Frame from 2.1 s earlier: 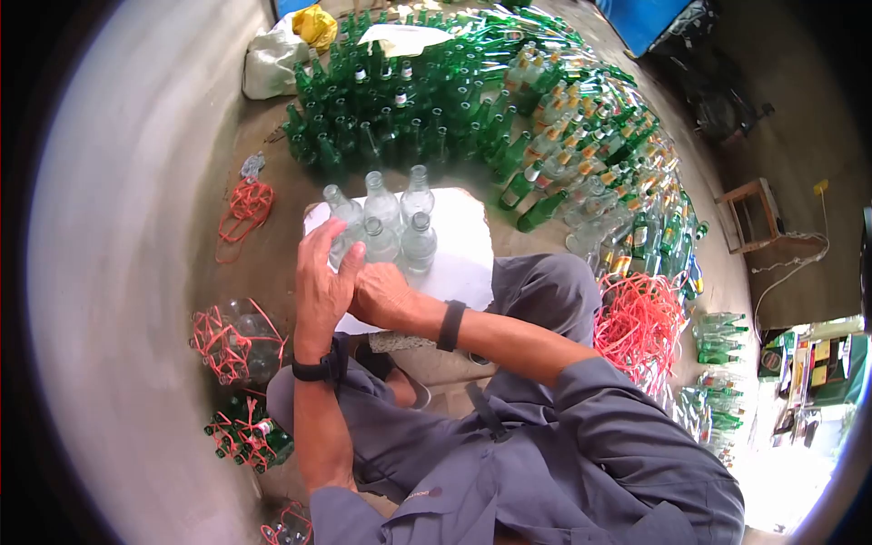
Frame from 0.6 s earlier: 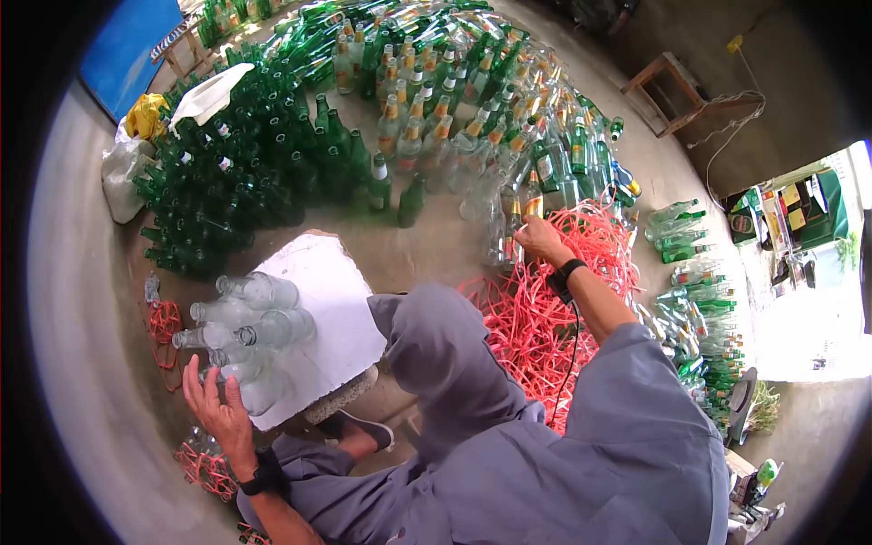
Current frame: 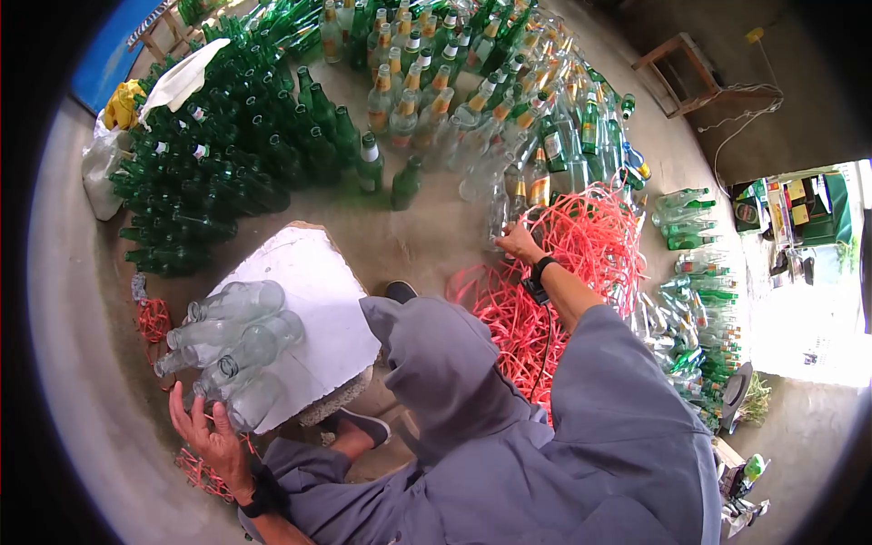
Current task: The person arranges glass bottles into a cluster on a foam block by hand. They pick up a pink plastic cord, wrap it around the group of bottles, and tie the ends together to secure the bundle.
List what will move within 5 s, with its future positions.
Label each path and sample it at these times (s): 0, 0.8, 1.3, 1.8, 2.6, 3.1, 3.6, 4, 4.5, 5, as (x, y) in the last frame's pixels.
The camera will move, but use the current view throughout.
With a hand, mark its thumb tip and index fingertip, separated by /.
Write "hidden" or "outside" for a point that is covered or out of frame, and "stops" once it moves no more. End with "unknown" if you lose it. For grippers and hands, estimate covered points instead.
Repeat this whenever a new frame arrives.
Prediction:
clear glass bottle: (500, 215) (492, 220) (471, 274) (470, 278) (466, 243) (316, 383) (257, 422) (253, 406) (276, 386) (272, 382)
left hand: (216, 404)/(201, 398) (209, 400)/(197, 394) (211, 396)/(197, 393) (208, 397)/(193, 389) (217, 414)/(201, 407) (214, 416)/(200, 409) (210, 420)/(193, 411) (209, 421)/(191, 411) (204, 426)/(171, 407) (203, 423)/(177, 400)
right hand: (496, 244)/(502, 236) (473, 239)/(493, 244) (463, 264)/(476, 276) (476, 253)/(482, 259) (476, 235)/(484, 237) (302, 435)/(288, 395) (261, 446)/(246, 418) (258, 429)/(247, 398) (292, 418)/(294, 365) (284, 410)/(291, 383)

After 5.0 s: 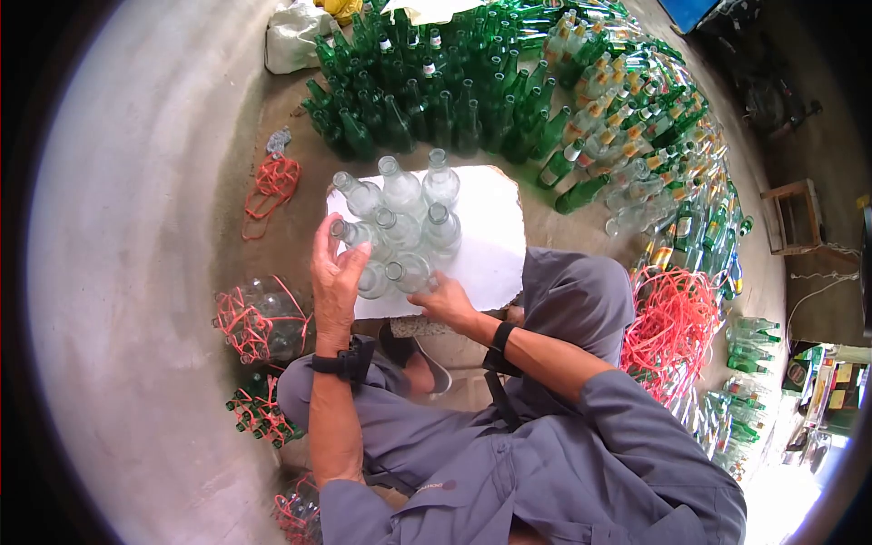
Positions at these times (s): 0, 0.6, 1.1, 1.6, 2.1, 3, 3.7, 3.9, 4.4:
clear bottle with gold neck label: (639, 268) (639, 268) (639, 268) (639, 268) (639, 268) (627, 272) (586, 292) stops
left hand: (365, 246)/(340, 215) (362, 247)/(345, 216) (364, 241)/(352, 216) (356, 239)/(348, 216) (354, 239)/(350, 218) (368, 236)/(352, 215) (375, 230)/(358, 208) (372, 233)/(355, 211) (373, 232)/(363, 210)
right hand: (410, 299)/(426, 284) (405, 293)/(417, 284) (468, 315)/(449, 318) (622, 244)/(616, 245) (607, 280)/(616, 270) (609, 281)/(617, 293) (598, 271)/(594, 287) (596, 276)/(593, 286) (595, 286)/(594, 297)

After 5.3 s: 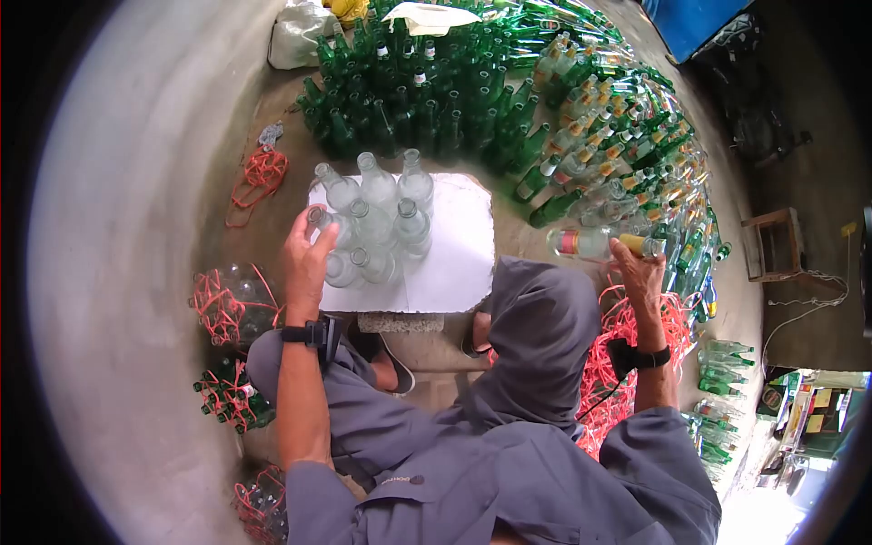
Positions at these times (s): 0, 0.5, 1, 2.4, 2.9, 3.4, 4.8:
clear bottle with gold neck label: (599, 244) (612, 259) (661, 316) (529, 297) (507, 327) (459, 295) (463, 289)
left hand: (333, 225)/(326, 208) (332, 228)/(323, 209) (332, 230)/(325, 214) (430, 296)/(412, 239) (499, 350)/(492, 292) (467, 326)/(448, 273) (468, 325)/(451, 277)
right hand: (614, 242)/(616, 243) (635, 253)/(634, 252) (689, 303)/(687, 305) (538, 314)/(552, 283) (500, 340)/(512, 311) (578, 409)/(574, 419) (514, 443)/(510, 447)

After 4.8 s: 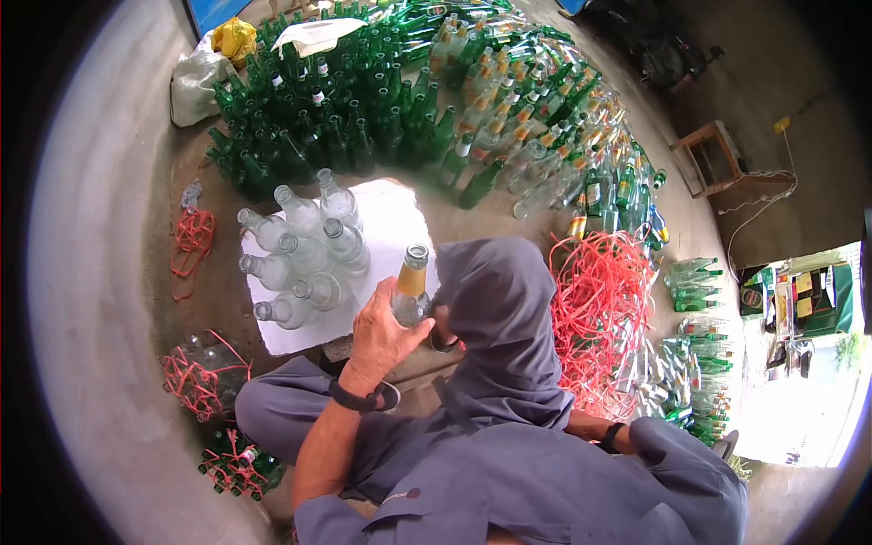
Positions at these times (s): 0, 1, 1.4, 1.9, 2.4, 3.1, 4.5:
clear bottle with gold neck label: (410, 290) (390, 282) (387, 279) (375, 273) (386, 281) (364, 281) (358, 283)
left hand: (426, 323)/(395, 281) (407, 309)/(379, 275) (406, 301)/(371, 266) (397, 292)/(362, 261) (398, 295)/(366, 261) (388, 315)/(347, 280) (398, 335)/(392, 325)
right hand: (514, 420)/(511, 425) (566, 362)/(571, 356) (482, 330)/(484, 317) (376, 292)/(376, 249) (382, 284)/(380, 266) (359, 285)/(366, 262) (486, 215)/(474, 199)

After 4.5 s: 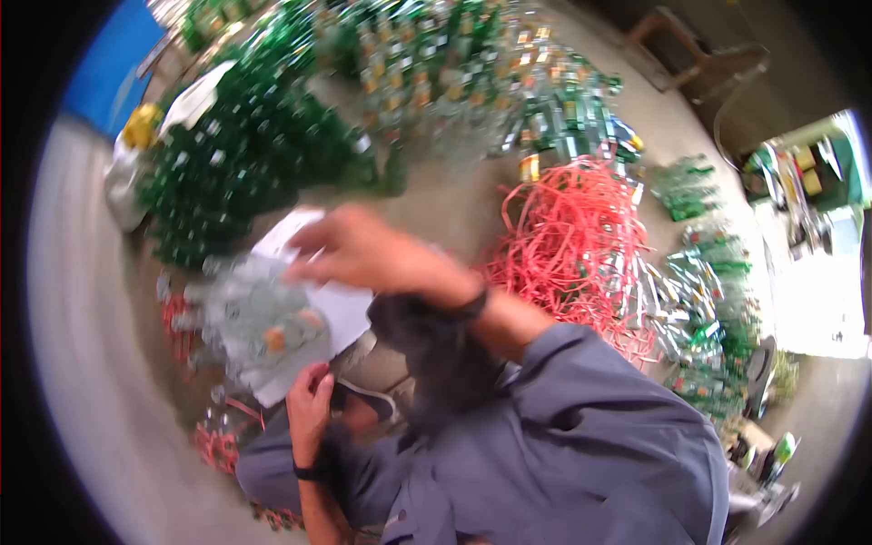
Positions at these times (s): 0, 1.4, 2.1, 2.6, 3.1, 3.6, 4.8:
pink plastic cord: hidden hidden (445, 257) (445, 257) (445, 257) (431, 261) (432, 276)
left hand: (327, 378)/(323, 368) (348, 448)/(348, 441) (219, 460)/(220, 446) (253, 429)/(253, 419) (249, 427)/(248, 418) stops
right hand: (299, 275)/(297, 252) (374, 223)/(372, 212) (468, 283)/(464, 287) (475, 312)/(478, 313) (452, 318)/(448, 312) (430, 297)/(428, 291) (428, 311)/(429, 310)

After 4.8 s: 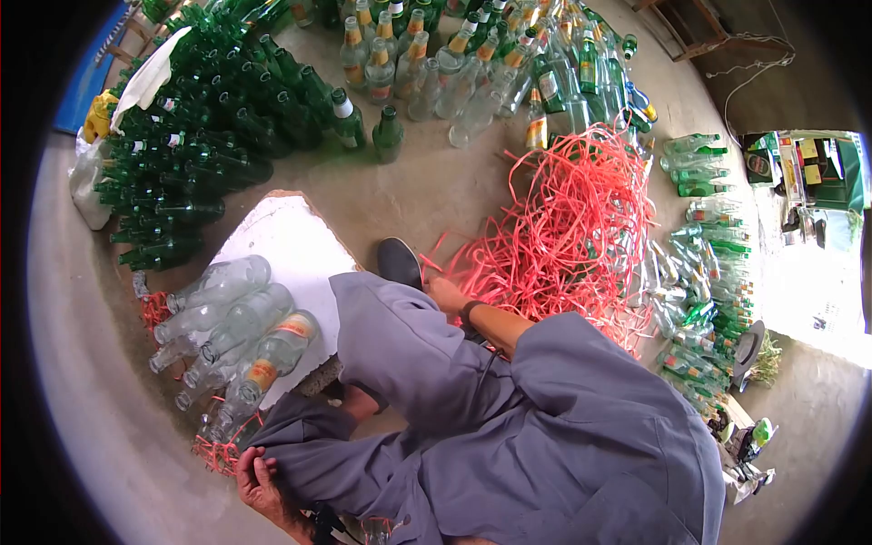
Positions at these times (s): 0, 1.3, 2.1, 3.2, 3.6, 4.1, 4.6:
pink plastic cord: (433, 264) (604, 314) outside outside outside outside outside
left hand: (254, 460)/(251, 448) (282, 476)/(281, 460) (312, 532)/(334, 505) outside/(204, 535) outside/(209, 540) outside/(212, 541) outside/(215, 544)
right hand: (425, 294)/(426, 291) (651, 208)/(609, 199) (651, 168)/(588, 125) (609, 243)/(574, 236) (569, 227)/(550, 222) (577, 221)/(558, 211) (551, 309)/(520, 263)

